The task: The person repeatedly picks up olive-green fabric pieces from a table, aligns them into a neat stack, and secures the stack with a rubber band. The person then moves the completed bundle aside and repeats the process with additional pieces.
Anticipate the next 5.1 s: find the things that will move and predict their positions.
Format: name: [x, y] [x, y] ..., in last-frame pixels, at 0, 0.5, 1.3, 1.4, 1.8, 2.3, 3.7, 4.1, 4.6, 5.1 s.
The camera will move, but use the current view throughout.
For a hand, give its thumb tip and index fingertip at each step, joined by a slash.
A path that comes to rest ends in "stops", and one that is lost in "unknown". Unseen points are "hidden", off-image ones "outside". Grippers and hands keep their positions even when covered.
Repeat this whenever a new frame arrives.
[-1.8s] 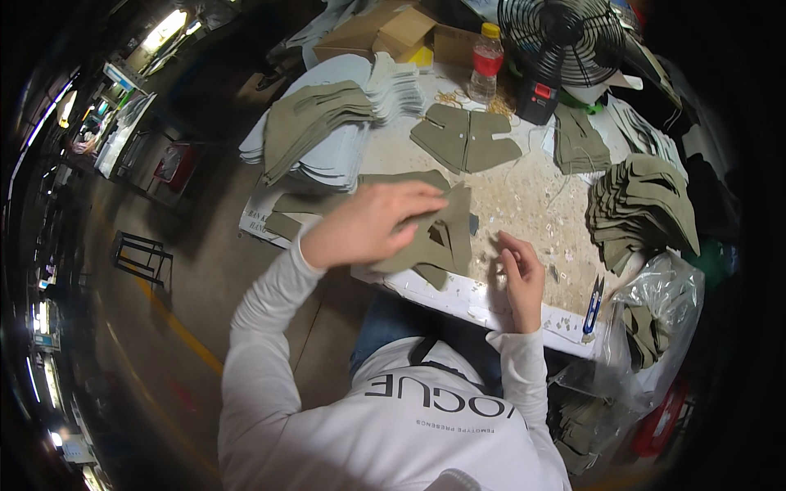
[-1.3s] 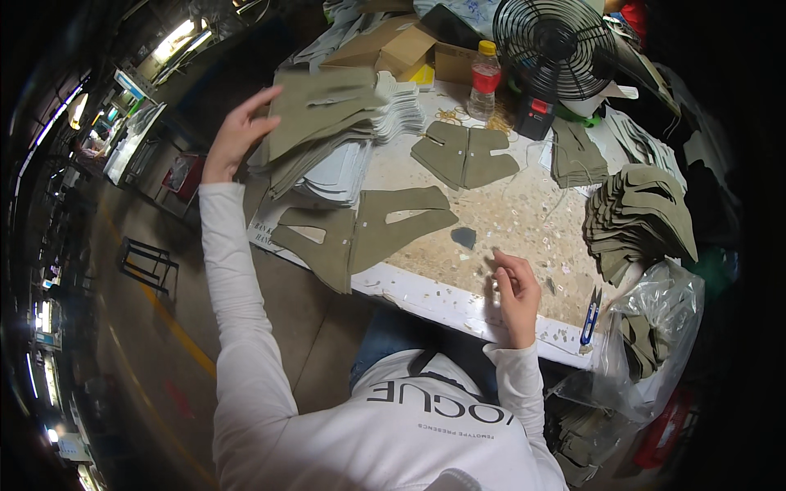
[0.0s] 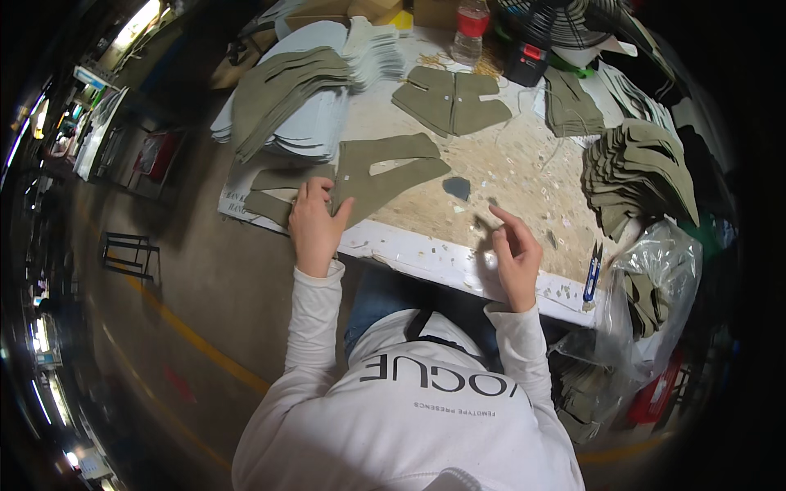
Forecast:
long forked olive fabric piece: [368, 173] [372, 169] [378, 175] [390, 183] [466, 224] [492, 240] [495, 233] [495, 233] [490, 230] [488, 237]
long forked olive fabric piece: [280, 194] [280, 194] [280, 194] [280, 194] [280, 194] [280, 194] [305, 204] [306, 202] [377, 193] [435, 233]
left hand: [348, 196]/[330, 192] [345, 198]/[335, 196] [370, 198]/[357, 161] [389, 209]/[379, 164] [454, 264]/[452, 207] [417, 245]/[425, 220] [320, 244]/[310, 230] [314, 238]/[310, 228] [420, 216]/[422, 204] [435, 294]/[460, 281]
right hand: [498, 236]/[493, 209] [506, 234]/[485, 208] [446, 263]/[425, 253] [420, 263]/[398, 248] [543, 199]/[497, 176] [576, 233]/[590, 209] [487, 280]/[489, 270] [485, 276]/[486, 264] [483, 286]/[484, 265] [494, 293]/[491, 271]

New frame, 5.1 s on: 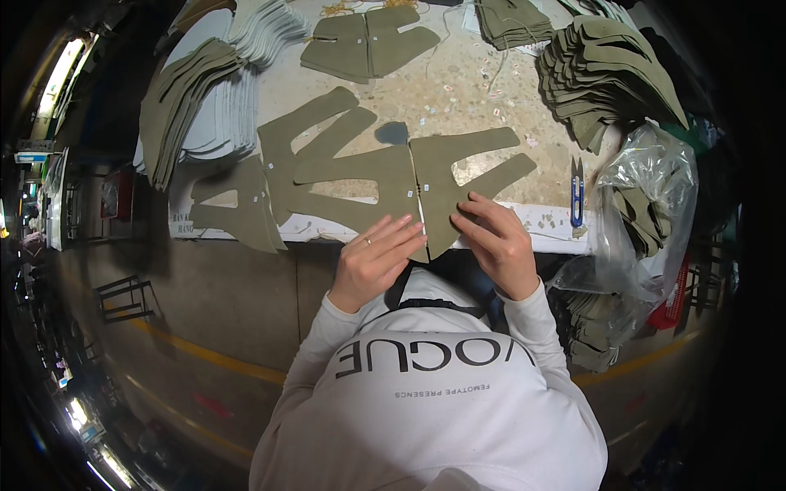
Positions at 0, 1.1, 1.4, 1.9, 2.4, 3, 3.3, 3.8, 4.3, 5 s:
long forked olive fabric piece: [447, 178] [448, 181] [448, 181] [448, 181] [448, 181] [448, 181] [448, 181] [490, 176] [489, 205] [373, 211]
long forked olive fabric piece: [383, 190] [325, 184] stops
short notched olive fabric piece: [343, 47] [346, 48] [344, 48] [328, 44] [355, 149] [392, 194] [392, 196] [384, 189] stops
short notched olive fabric piece: [395, 39] [395, 40] [394, 40] [475, 30] [481, 145] [446, 182] [445, 186] [444, 186] [453, 192] [316, 204]
left hand: [403, 255]/[424, 236] [319, 57]/[304, 51] [328, 48]/[317, 37] [305, 33]/[318, 21] [338, 177]/[338, 135] [388, 246]/[391, 220] [388, 250]/[391, 223] [334, 223]/[340, 207] [430, 225]/[443, 175] [296, 233]/[291, 193]
right hand: [468, 238]/[457, 217] [421, 41]/[431, 31] [409, 47]/[412, 25] [479, 21]/[466, 8] [499, 171]/[495, 133] [455, 234]/[466, 195] [455, 240]/[464, 201] [453, 256]/[443, 224] [444, 270]/[441, 240] [415, 217]/[425, 158]

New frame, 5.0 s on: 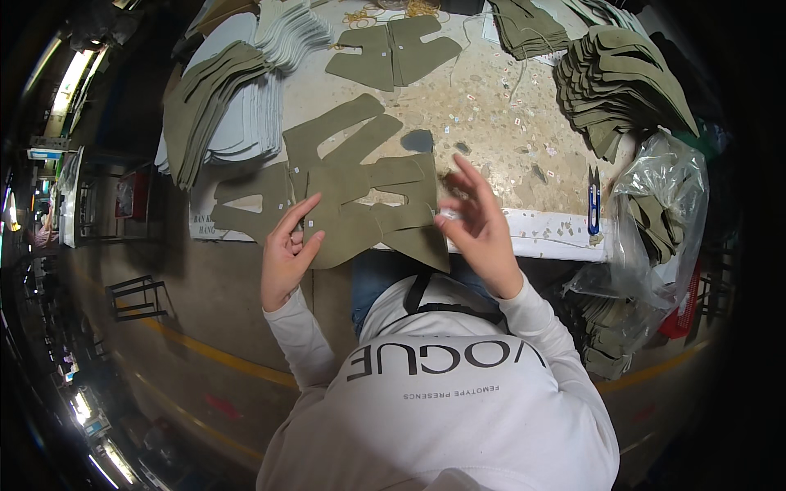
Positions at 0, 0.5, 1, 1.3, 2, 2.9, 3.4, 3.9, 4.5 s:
long forked olive fabric piece: [395, 217] [452, 219] [418, 226] [385, 246] [449, 218] [403, 239] [345, 126] [208, 109] hidden
long forked olive fabric piece: [418, 245] [512, 206] [468, 186] [414, 216] [561, 197] [466, 176] [373, 57] [218, 73] [230, 65]
short notched olive fabric piece: [415, 196] [554, 200] [504, 193] [481, 201] [597, 196] [403, 207] [306, 104] [191, 109] [194, 99]
short notched olive fabric piece: [340, 209] [392, 204] [391, 200] [390, 201] [389, 209] [380, 201] [306, 121] [194, 118] hidden
left hand: [320, 237]/[316, 197] [373, 221]/[377, 182] [342, 234]/[348, 219] [346, 227]/[350, 203] [364, 226]/[366, 190] [385, 227]/[383, 185] [303, 91]/[338, 36] [169, 128]/[166, 111] [313, 207]/[297, 208]
right hand: [439, 223]/[449, 166] [581, 238]/[573, 173] [551, 232]/[531, 161] [511, 220]/[498, 181] [612, 200]/[602, 152] [429, 199]/[414, 171] [484, 172]/[472, 157] [480, 175]/[468, 162] [480, 182]/[467, 168]

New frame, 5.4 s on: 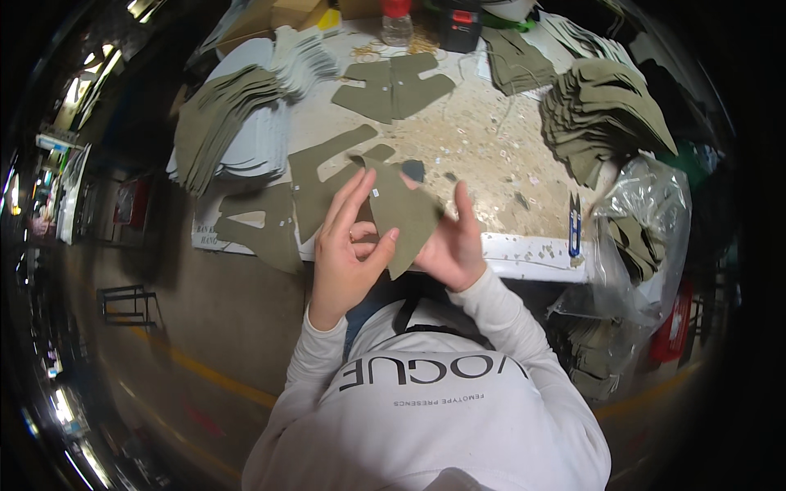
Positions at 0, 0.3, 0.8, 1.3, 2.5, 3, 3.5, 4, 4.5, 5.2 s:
long forked olive fabric piece: [399, 211] [468, 206] [467, 213] [467, 213] [467, 209] [466, 209] stops
long forked olive fabric piece: [270, 226] [270, 226] [270, 226] [269, 218] [407, 199] [407, 201] [411, 206] stops
short notched olive fabric piece: [367, 91] [367, 91] [367, 91] [367, 91] [367, 91] [367, 91] [367, 91] [370, 89] [370, 90] [366, 135]
short notched olive fabric piece: [415, 85] [415, 85] [415, 85] [415, 85] [415, 85] [415, 85] [415, 85] [414, 84] [412, 84] [542, 159]
left hand: [392, 231]/[373, 171] [449, 238]/[444, 186] [319, 234]/[313, 210] [288, 245]/[276, 236] [425, 249]/[425, 224] [425, 266]/[432, 253] [417, 261]/[423, 237] [347, 98]/[331, 90] [353, 86]/[349, 83] [338, 116]/[355, 105]
right hand: [461, 183]/[394, 183] [545, 183]/[500, 162] [587, 196]/[579, 170] [545, 207]/[538, 181] [459, 273]/[458, 240] [459, 274]/[449, 254] [459, 270]/[455, 253] [443, 84]/[457, 80] [428, 82]/[435, 65] [558, 137]/[541, 115]

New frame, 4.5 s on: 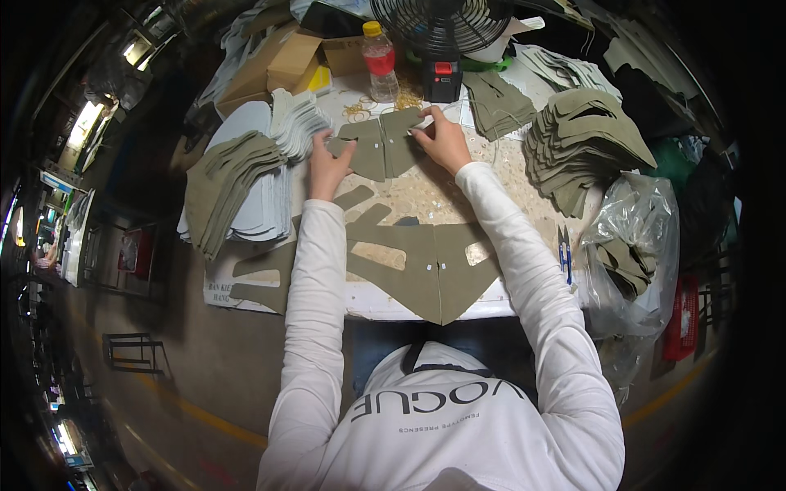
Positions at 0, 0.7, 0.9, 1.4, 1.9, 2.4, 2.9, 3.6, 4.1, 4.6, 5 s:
long forked olive fabric piece: [462, 261] [462, 261] [462, 261] [462, 261] [462, 261] [501, 255] [500, 273] [399, 275] [434, 293] [433, 290] [390, 300]
long forked olive fabric piece: [410, 264] [410, 264] [410, 264] [410, 264] [410, 264] [410, 264] [410, 264] [410, 264] [471, 296] [511, 267] [412, 281]
short notched olive fabric piece: [364, 147] [363, 202] [380, 269] [412, 254] [416, 267] [416, 257] [416, 257] [416, 257] [493, 272] [536, 255] [461, 260]
short notched olive fabric piece: [402, 139] [522, 208] [536, 258] [469, 242] [457, 264] [459, 261] [469, 269] [349, 259] [401, 277] [382, 279] [373, 272]
left hand: [348, 145]/[343, 142] [337, 185]/[351, 173] [354, 237]/[367, 224] [409, 287]/[400, 259] [407, 306]/[401, 276] [407, 294]/[410, 280] [452, 283]/[465, 245] [329, 275]/[329, 244] [380, 296]/[388, 256] [353, 294]/[356, 263] [338, 292]/[342, 269]
right hand: [416, 136]/[421, 117] [537, 182]/[520, 164] [539, 231]/[524, 209] [474, 283]/[483, 250] [467, 307]/[473, 272] [456, 328]/[453, 297] [471, 322]/[466, 306] [433, 277]/[447, 229] [516, 285]/[507, 260] [548, 256]/[535, 218] [490, 265]/[477, 218]

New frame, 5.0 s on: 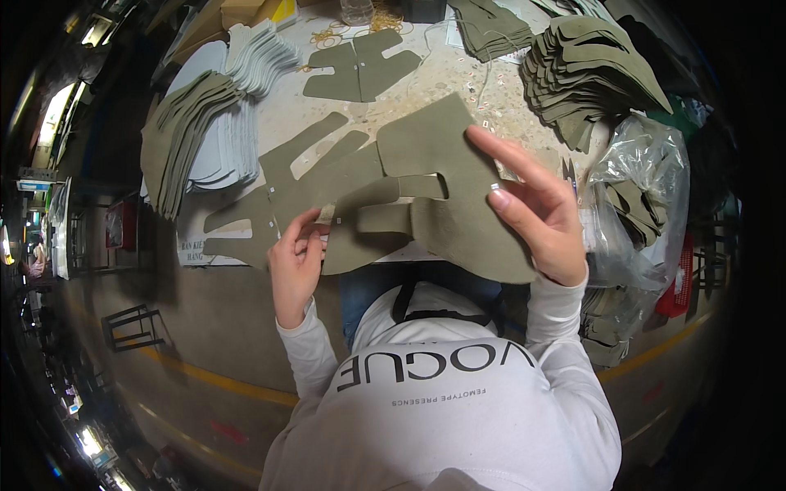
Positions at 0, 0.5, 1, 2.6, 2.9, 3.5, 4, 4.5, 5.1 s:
long forked olive fabric piece: [375, 239] [373, 250] [417, 240] [317, 249] [281, 135] [181, 136] [180, 137] hidden hidden
long forked olive fabric piece: [393, 218] [393, 230] [436, 210] [358, 197] [334, 60] [202, 98] [201, 97] stops
short notched olive fabric piece: [457, 190] [450, 201] [483, 201] [321, 216] [259, 112] [168, 134] stops
short notched olive fabric piece: [354, 209] [365, 212] [369, 231] [322, 221] [267, 125] [172, 143] [174, 144] hidden hidden
long forked olive fabric piece: [292, 176] [292, 176] [292, 176] [292, 176] [292, 176] [292, 176] [292, 176] [292, 180] [356, 220]
left hand: [316, 235]/[318, 208] [338, 238]/[339, 205] [346, 253]/[345, 219] [324, 179]/[373, 156] [280, 81]/[311, 44] [151, 165]/[151, 140] [165, 108]/[166, 93] [275, 194]/[261, 198] [362, 244]/[331, 192]
right hand: [490, 198]/[472, 141] [478, 215]/[464, 181] [513, 206]/[495, 170] [467, 170]/[457, 156] [467, 169]/[455, 158] [464, 172]/[452, 162] [463, 173]/[451, 162] [459, 180]/[448, 170] [395, 184]/[345, 190]

